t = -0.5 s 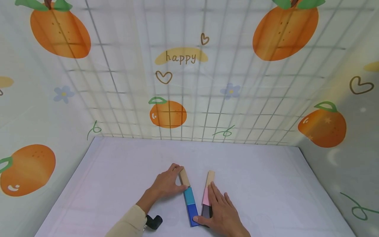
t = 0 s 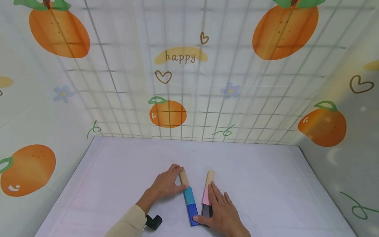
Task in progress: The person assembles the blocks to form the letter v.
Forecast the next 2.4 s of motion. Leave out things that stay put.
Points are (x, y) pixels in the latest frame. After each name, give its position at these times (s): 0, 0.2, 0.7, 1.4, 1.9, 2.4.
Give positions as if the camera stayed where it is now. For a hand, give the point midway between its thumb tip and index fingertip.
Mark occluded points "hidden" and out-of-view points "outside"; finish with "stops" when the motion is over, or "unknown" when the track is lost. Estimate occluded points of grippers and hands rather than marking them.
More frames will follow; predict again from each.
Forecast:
left hand: (197, 174) (197, 174) (197, 174) (201, 177) (208, 194) (208, 194)

